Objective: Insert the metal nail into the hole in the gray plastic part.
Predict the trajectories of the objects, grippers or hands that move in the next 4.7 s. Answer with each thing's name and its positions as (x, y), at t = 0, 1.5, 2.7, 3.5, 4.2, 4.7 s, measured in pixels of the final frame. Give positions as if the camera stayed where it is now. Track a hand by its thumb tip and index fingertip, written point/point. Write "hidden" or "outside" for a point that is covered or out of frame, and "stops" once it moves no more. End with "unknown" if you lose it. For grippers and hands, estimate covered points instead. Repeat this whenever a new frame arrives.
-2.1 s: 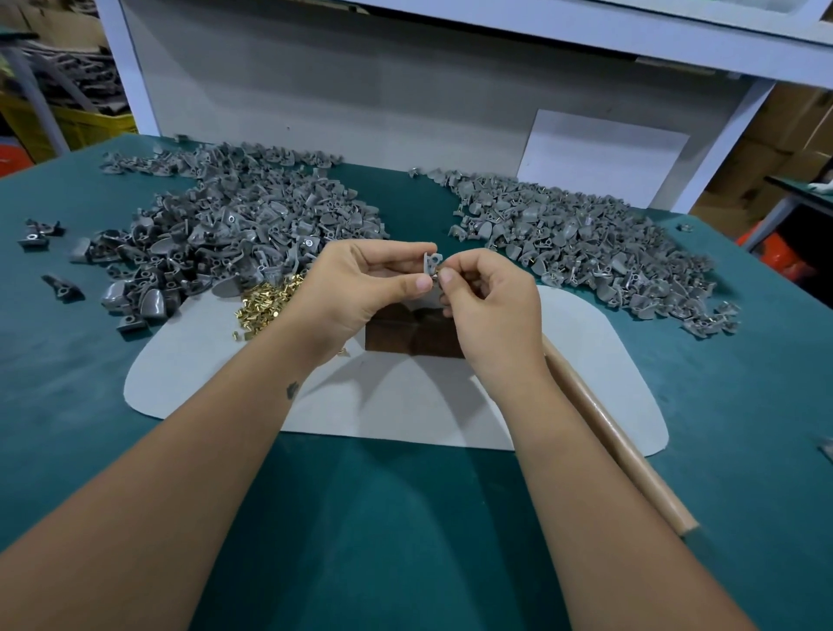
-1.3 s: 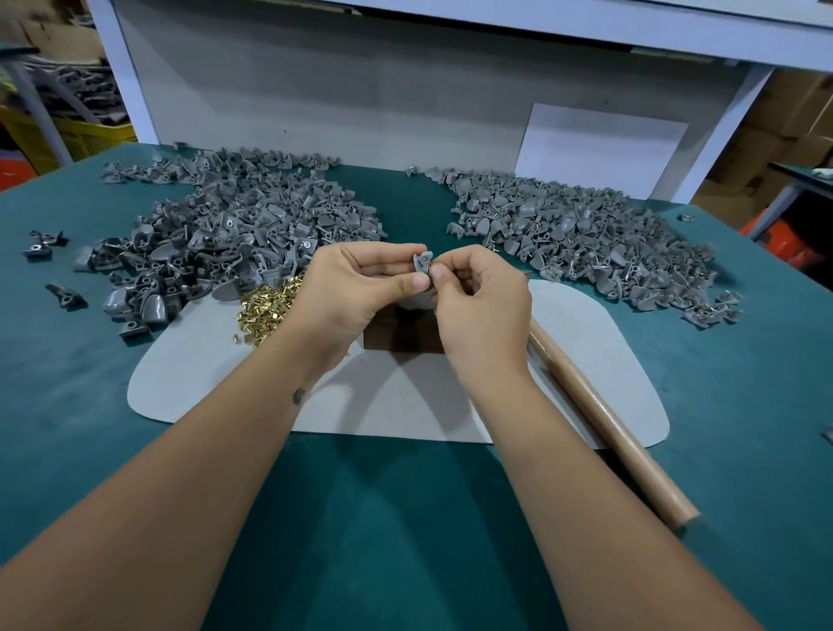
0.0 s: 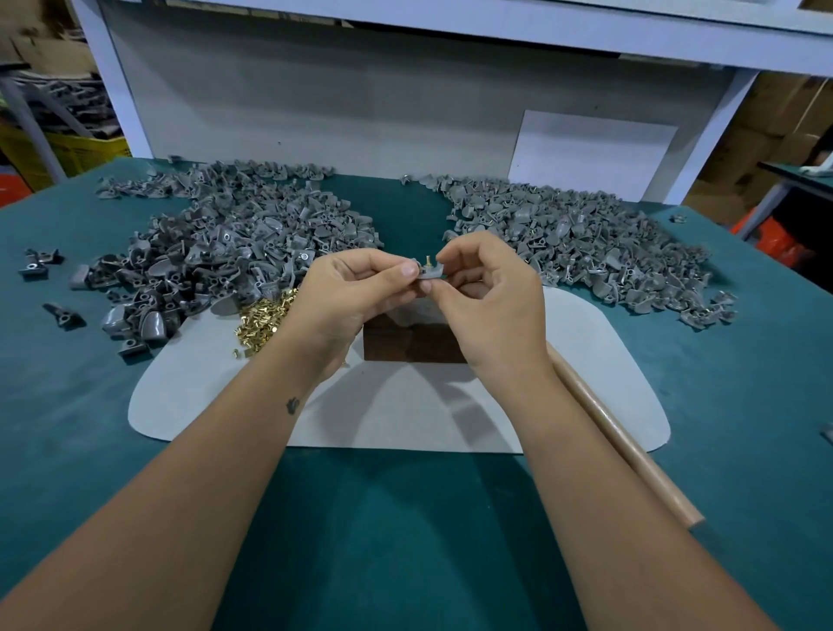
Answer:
gray plastic part: (431, 271) (430, 287) (425, 288) (427, 302) stops
left hand: (414, 270)/(424, 272) (415, 284)/(428, 273) (426, 277)/(430, 285) (413, 304)/(419, 296) stops
right hand: (420, 283)/(435, 260) (431, 292)/(427, 281) (429, 280)/(428, 281) (436, 291)/(431, 295) stops

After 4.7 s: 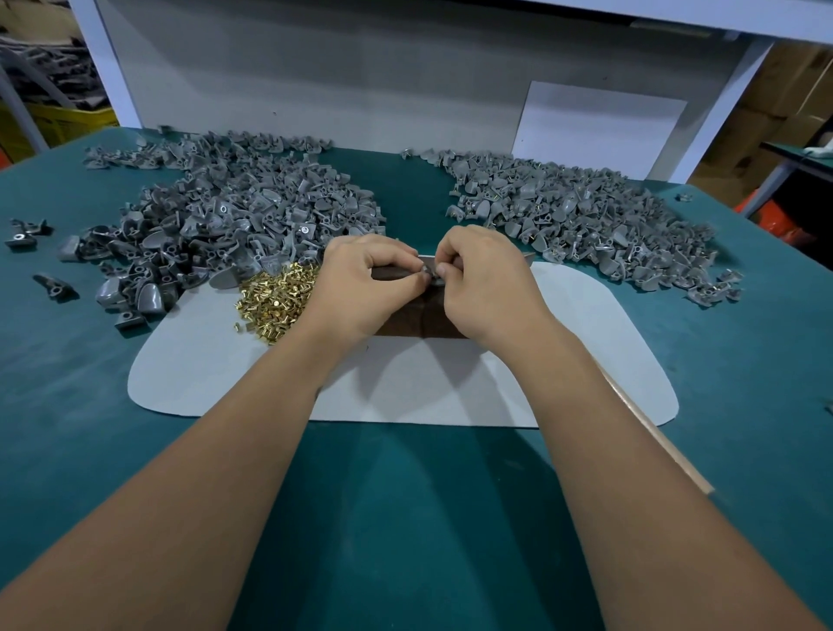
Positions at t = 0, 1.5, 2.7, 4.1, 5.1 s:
gray plastic part: (432, 272) (436, 266) (384, 234) (428, 231) (426, 233)
brass nail: hidden (438, 259) hidden hidden (453, 222)
left hand: (422, 276)/(423, 266) (420, 259)/(432, 271) (370, 212)/(376, 226) (413, 224)/(424, 216) (415, 224)/(438, 224)
right hand: (444, 262)/(440, 265) (421, 269)/(427, 255) (404, 234)/(401, 236) (452, 247)/(443, 229) (457, 230)/(452, 225)

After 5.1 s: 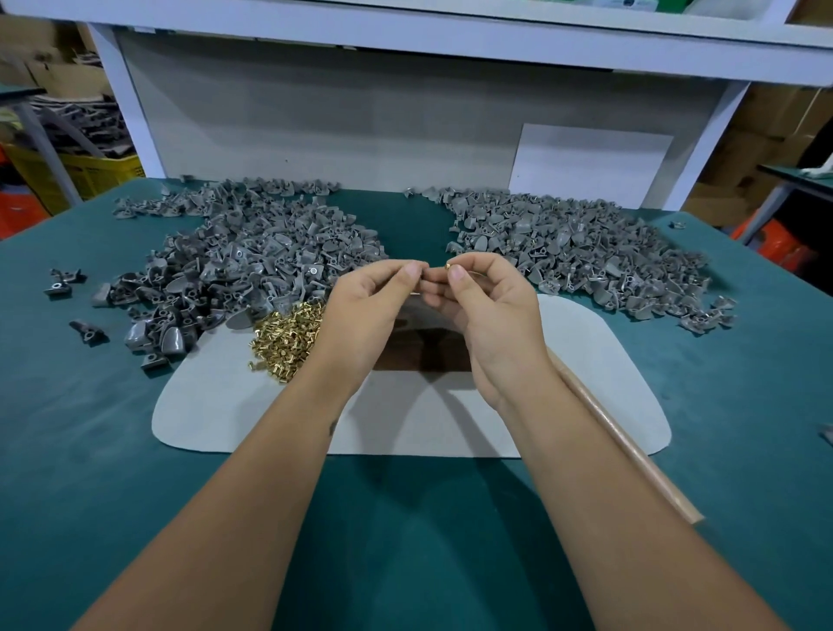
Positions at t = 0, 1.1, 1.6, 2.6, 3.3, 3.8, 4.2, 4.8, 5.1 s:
gray plastic part: (423, 276) (431, 275) (434, 274) (437, 280) (440, 288) (443, 288) (442, 287) (434, 287) (434, 286)
brass nail: (448, 265) (454, 262) (440, 277) hidden hidden hidden hidden hidden (425, 275)
left hand: (413, 267)/(434, 267) (428, 287)/(437, 266) (430, 282)/(436, 280) (437, 290)/(438, 282) (434, 305)/(438, 295) (436, 306)/(439, 299) (437, 300)/(440, 297) (438, 298)/(444, 269) (436, 290)/(429, 274)
right hand: (451, 272)/(447, 269) (458, 268)/(454, 263) (444, 275)/(441, 278) (444, 284)/(441, 286) (445, 295)/(446, 304) (446, 294)/(446, 301) (442, 292)/(445, 298) (452, 278)/(442, 278) (431, 300)/(430, 273)

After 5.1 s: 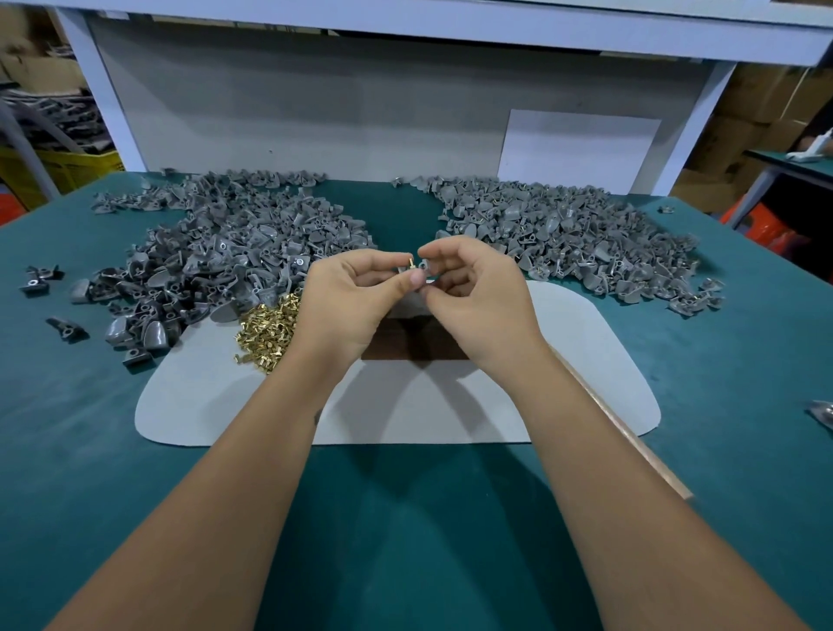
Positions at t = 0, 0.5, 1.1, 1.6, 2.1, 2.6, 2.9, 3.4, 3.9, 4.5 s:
wooden-handled hammer: (584, 384) (584, 384) (584, 384) (584, 384) (584, 384) (584, 384) (584, 384) (584, 384) (584, 384) (563, 389)
gray plastic part: (422, 272) (428, 269) (425, 297) (423, 299) (412, 296) (422, 298) stops
brass nail: (411, 261) (422, 260) (416, 290) hidden hidden hidden hidden hidden hidden hidden
left hand: (423, 276)/(416, 260) (418, 278)/(414, 251) (412, 299)/(417, 270) (413, 305)/(412, 299) (393, 299)/(416, 264) (412, 298)/(416, 288) stops
right hand: (419, 287)/(417, 259) (426, 283)/(429, 254) (435, 302)/(423, 292) (439, 298)/(421, 285) (430, 302)/(419, 294) (437, 294)/(424, 287) (427, 286)/(423, 290) (422, 281)/(422, 288) (438, 266)/(435, 282) (528, 366)/(565, 371)

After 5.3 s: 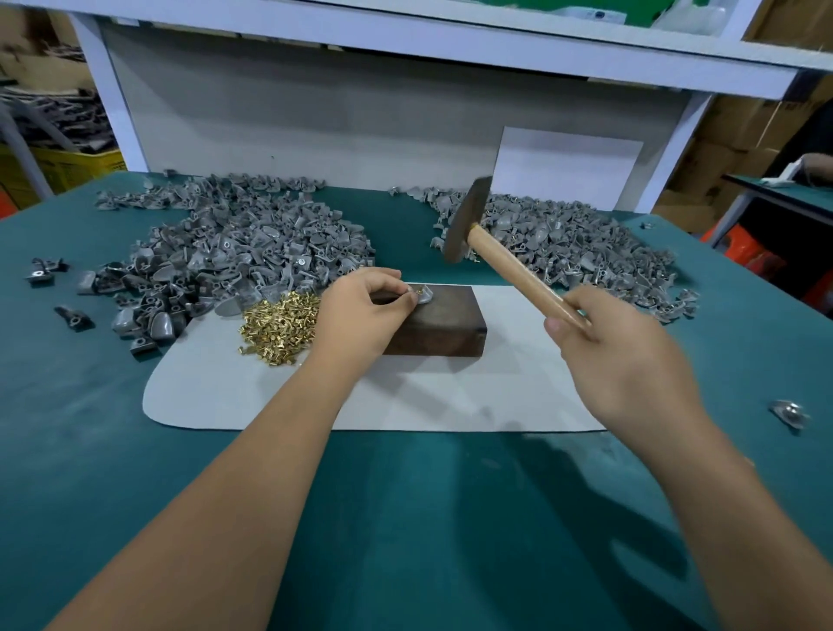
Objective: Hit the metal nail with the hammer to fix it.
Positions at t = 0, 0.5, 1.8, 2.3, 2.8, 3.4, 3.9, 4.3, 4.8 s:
wooden-handled hammer: (560, 310) (536, 324) (534, 326) (533, 314) (544, 271) (550, 352) (540, 370) (556, 384) (556, 384)
gray plastic part: (422, 295) (421, 293) (421, 295) (422, 293) (421, 293) (445, 250) (457, 276) (461, 284) (449, 277)
brass nail: hidden hidden hidden hidden hidden (443, 241) (457, 266) (461, 271) (450, 267)
left hand: (413, 291)/(413, 294) (413, 296)/(414, 292) (416, 297)/(416, 292) (417, 295)/(417, 292) (416, 293)/(416, 291) (439, 253)/(441, 254) (449, 280)/(450, 281) (453, 290)/(454, 279) (440, 274)/(447, 281)
right hand: (552, 314)/(564, 324) (521, 318)/(493, 266) (521, 322)/(487, 272) (523, 309)/(491, 257) (535, 264)/(534, 253) (544, 341)/(544, 349) (543, 330)/(547, 349) (535, 291)/(523, 298) (438, 284)/(442, 256)

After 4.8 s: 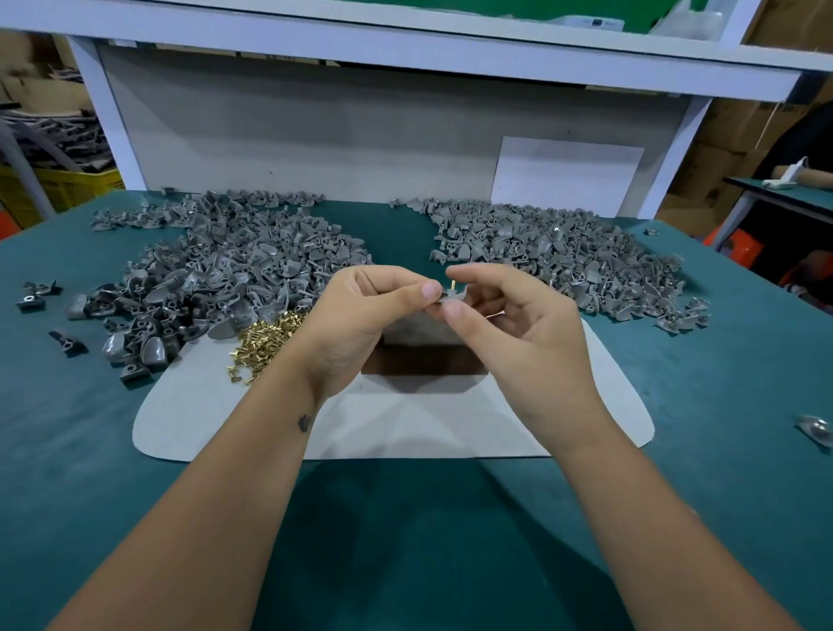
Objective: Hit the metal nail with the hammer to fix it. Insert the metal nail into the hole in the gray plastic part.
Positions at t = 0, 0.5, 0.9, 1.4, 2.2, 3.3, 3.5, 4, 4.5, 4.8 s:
gray plastic part: (452, 295) (557, 228) hidden hidden hidden hidden hidden hidden hidden hidden
gray plastic part: hidden hidden hidden hidden (393, 289) (334, 284) (339, 283) (412, 299) (414, 315) (385, 291)
left hand: (442, 292)/(450, 300) (361, 249)/(380, 256) (294, 231)/(302, 217) (323, 323)/(329, 332) (381, 306)/(380, 265) (340, 287)/(321, 251) (345, 290)/(328, 254) (405, 302)/(411, 286) (405, 307)/(419, 291) (375, 286)/(382, 262)
right hand: (440, 304)/(444, 274) (529, 252)/(554, 234) (378, 293)/(375, 260) (352, 343)/(344, 348) (399, 300)/(388, 276) (316, 373)/(317, 375) (334, 361)/(330, 363) (456, 278)/(446, 269) (432, 297)/(424, 286) (489, 280)/(490, 290)

